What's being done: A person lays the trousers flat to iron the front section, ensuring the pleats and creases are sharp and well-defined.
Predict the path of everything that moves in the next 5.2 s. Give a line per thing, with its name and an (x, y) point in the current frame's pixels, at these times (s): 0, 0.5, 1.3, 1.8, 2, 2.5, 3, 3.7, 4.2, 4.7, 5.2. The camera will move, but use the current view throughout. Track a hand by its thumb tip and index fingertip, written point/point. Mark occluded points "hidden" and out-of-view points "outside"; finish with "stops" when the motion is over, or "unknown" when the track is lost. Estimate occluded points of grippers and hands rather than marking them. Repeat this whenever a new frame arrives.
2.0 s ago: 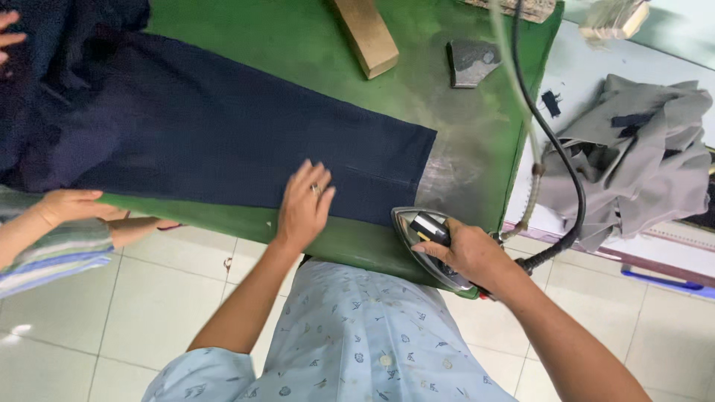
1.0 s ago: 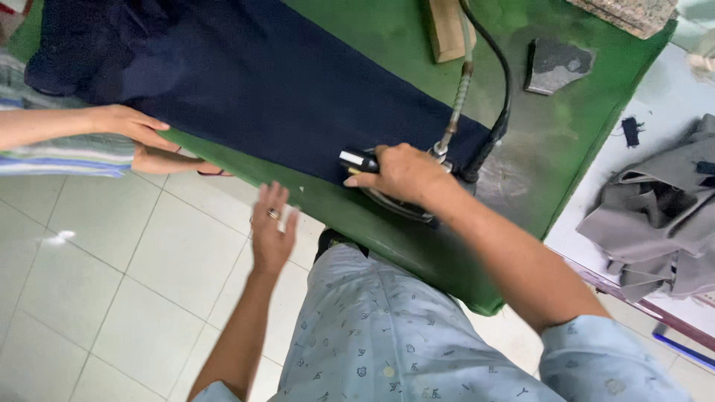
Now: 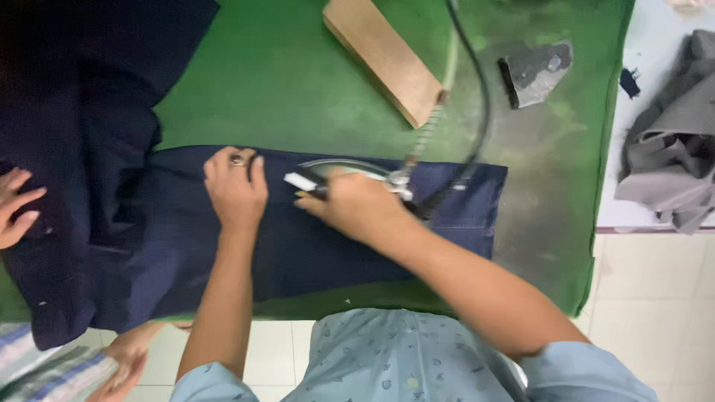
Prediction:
steam iron with black handle: (360, 192) (390, 189) (441, 194) (437, 206) (426, 193) (327, 161) (287, 176) (394, 190) (303, 175) (452, 213) (513, 186)
light wooden clapper block: (384, 60) (384, 60) (295, 208) (298, 230) stops
left hand: (260, 163)/(254, 158) (339, 94)/(385, 51) (318, 241)/(323, 207) (327, 174)/(323, 159) (323, 168)/(323, 165) (208, 150)/(204, 150) (219, 223)/(196, 210) (261, 181)/(257, 163) (242, 178)/(230, 140) (249, 175)/(244, 147) (494, 300)/(497, 260)
right hand: (302, 203)/(336, 195) (338, 201)/(370, 192) (394, 184)/(430, 178) (401, 223)/(438, 206) (388, 216)/(421, 197) (270, 197)/(305, 172) (233, 196)/(265, 176) (351, 196)/(379, 175) (252, 189)/(286, 168) (408, 181)/(445, 196) (484, 149)/(517, 162)

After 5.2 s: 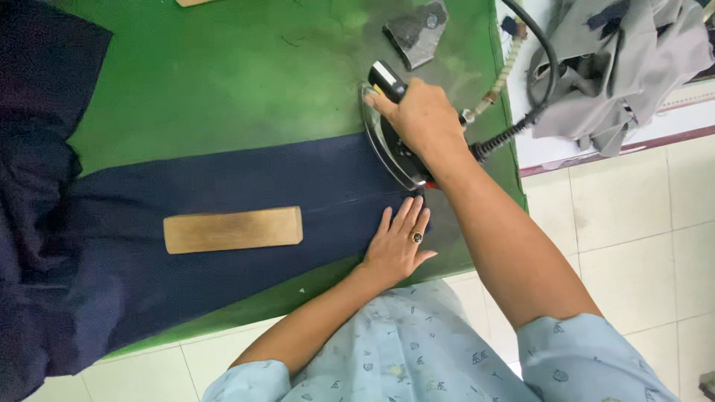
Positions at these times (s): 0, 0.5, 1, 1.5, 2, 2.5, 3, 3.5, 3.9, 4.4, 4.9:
steam iron with black handle: (408, 134) (400, 124) (408, 138) (281, 153) (321, 154) (378, 145) (393, 201) (406, 237) (334, 281) (203, 325) (344, 272)
left hand: (434, 253)/(426, 214) (449, 270)/(427, 214) (450, 273)/(428, 216) (448, 272)/(425, 217) (452, 227)/(421, 182) (457, 230)/(420, 191) (479, 252)/(445, 214) (352, 287)/(334, 262) (273, 319)/(251, 287) (99, 322)/(91, 302) (249, 252)/(245, 212)
right hand: (368, 104)/(407, 112) (356, 92)/(394, 95) (358, 131)/(396, 118) (242, 181)/(259, 154) (301, 176)/(308, 152) (363, 159)/(365, 138) (379, 237)/(382, 217) (399, 273)/(404, 250) (300, 329)/(324, 291) (155, 380)/(182, 351) (321, 316)/(336, 284)

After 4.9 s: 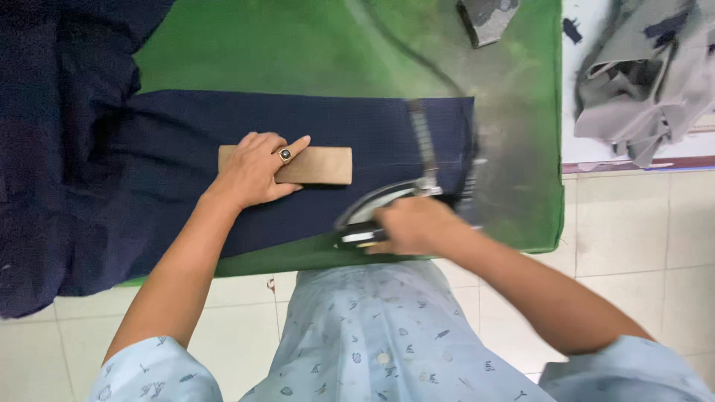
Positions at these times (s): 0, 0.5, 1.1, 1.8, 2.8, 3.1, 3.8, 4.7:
steam iron with black handle: (400, 217) (456, 210) (543, 196) (364, 166) (494, 153) (493, 155) (288, 92) (500, 178)
light wooden clapper block: (286, 164) (293, 225) (441, 216) (230, 170) (340, 98) (274, 104) (207, 105) (369, 103)
left hand: (298, 192)/(303, 151) (312, 251)/(317, 215) (445, 243)/(471, 214) (257, 173)/(208, 150) (368, 118)/(351, 90) (303, 115)/(277, 104) (214, 97)/(206, 107) (391, 132)/(385, 108)
right hand: (373, 254)/(387, 230) (441, 238)/(450, 219) (521, 181)/(548, 182) (322, 146)/(357, 143) (478, 113)/(500, 132) (472, 122)/(493, 139) (223, 86)/(269, 88) (483, 148)/(502, 162)

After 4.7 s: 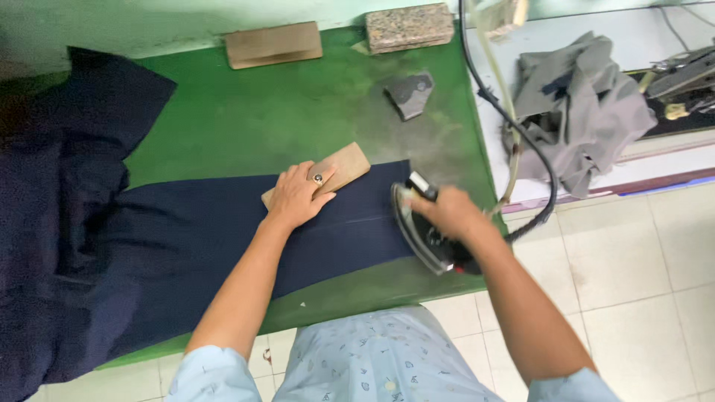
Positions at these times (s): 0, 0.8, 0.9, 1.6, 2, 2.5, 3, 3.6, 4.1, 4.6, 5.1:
steam iron with black handle: (433, 229) (472, 287) (481, 263) (412, 68) (405, 72) (407, 66) stops
light wooden clapper block: (316, 179) (388, 228) (404, 228) (389, 222) (295, 138) (289, 121) stops
navy blue trousers: (134, 246) (134, 246) (134, 246) (134, 246) (134, 246) (134, 246) (123, 260) (93, 275) (106, 267) (136, 257) (243, 242)
left hand: (336, 201)/(330, 181) (410, 230)/(387, 202) (426, 235)/(416, 202) (407, 240)/(403, 210) (312, 136)/(317, 113) (195, 250)/(166, 235) (188, 270)/(163, 238) (203, 267)/(191, 251) (236, 250)/(217, 224) (242, 269)/(225, 235) (267, 271)/(264, 260)
right hand: (407, 207)/(432, 215) (448, 268)/(472, 273) (465, 246)/(486, 260) (401, 14)/(408, 34) (400, 35)/(417, 39) (429, 200)/(429, 201) (397, 225)/(410, 224) (314, 231)/(330, 231) (306, 228)/(323, 231) (360, 199)/(374, 210) (454, 183)/(469, 189)

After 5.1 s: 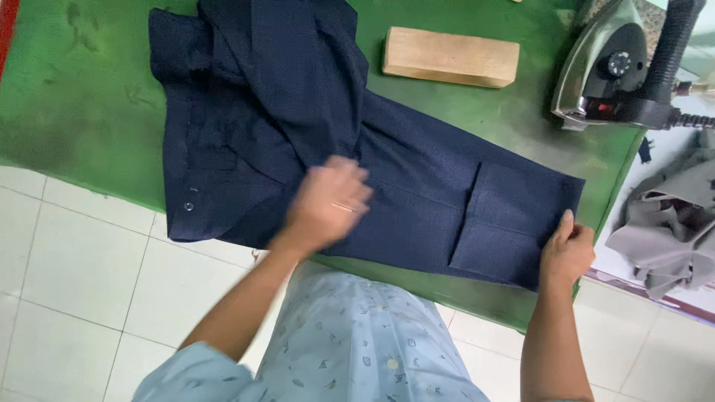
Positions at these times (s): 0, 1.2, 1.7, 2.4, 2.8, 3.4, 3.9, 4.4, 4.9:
navy blue trousers: (341, 162) (337, 165) (350, 164) (351, 161) (352, 160) (363, 148) (353, 150) stops
left hand: (356, 206)/(359, 194) (323, 169)/(312, 158) (282, 186)/(271, 182) (360, 204)/(358, 200) (325, 192)/(321, 187) (176, 59)/(154, 46) (256, 201)/(236, 186) (170, 189)/(156, 197) (361, 230)/(370, 216)
right hand: (567, 219)/(574, 232) (344, 224)/(342, 184) (344, 223)/(344, 187) (352, 214)/(372, 204) (356, 221)/(357, 196) (344, 222)/(356, 195) (347, 206)/(345, 193) (331, 214)/(341, 198) (473, 198)/(477, 190)

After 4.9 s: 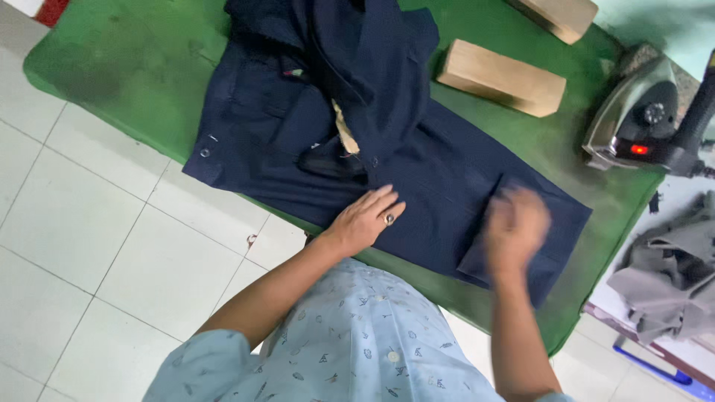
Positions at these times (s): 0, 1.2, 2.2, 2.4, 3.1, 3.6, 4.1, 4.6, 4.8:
steam iron with black handle: (648, 117) (648, 117) (648, 117) (648, 117) (648, 117) (648, 117) (648, 117) (650, 138) (588, 243)
navy blue trousers: (374, 151) (374, 151) (388, 153) (387, 150) (401, 160) stops
left hand: (393, 221)/(404, 209) (386, 196)/(400, 184) (216, 171)/(202, 177) (233, 155)/(222, 156) (415, 222)/(419, 184) (401, 220)/(397, 183) (440, 216)/(443, 192) (479, 242)/(483, 214) (478, 237)/(482, 214)
right hand: (501, 212)/(508, 204) (410, 208)/(423, 188) (359, 221)/(369, 178) (359, 225)/(367, 180) (669, 310)/(671, 314) (500, 251)/(531, 229) (606, 225)/(645, 213) (707, 97)/(692, 142) (610, 220)/(621, 235)

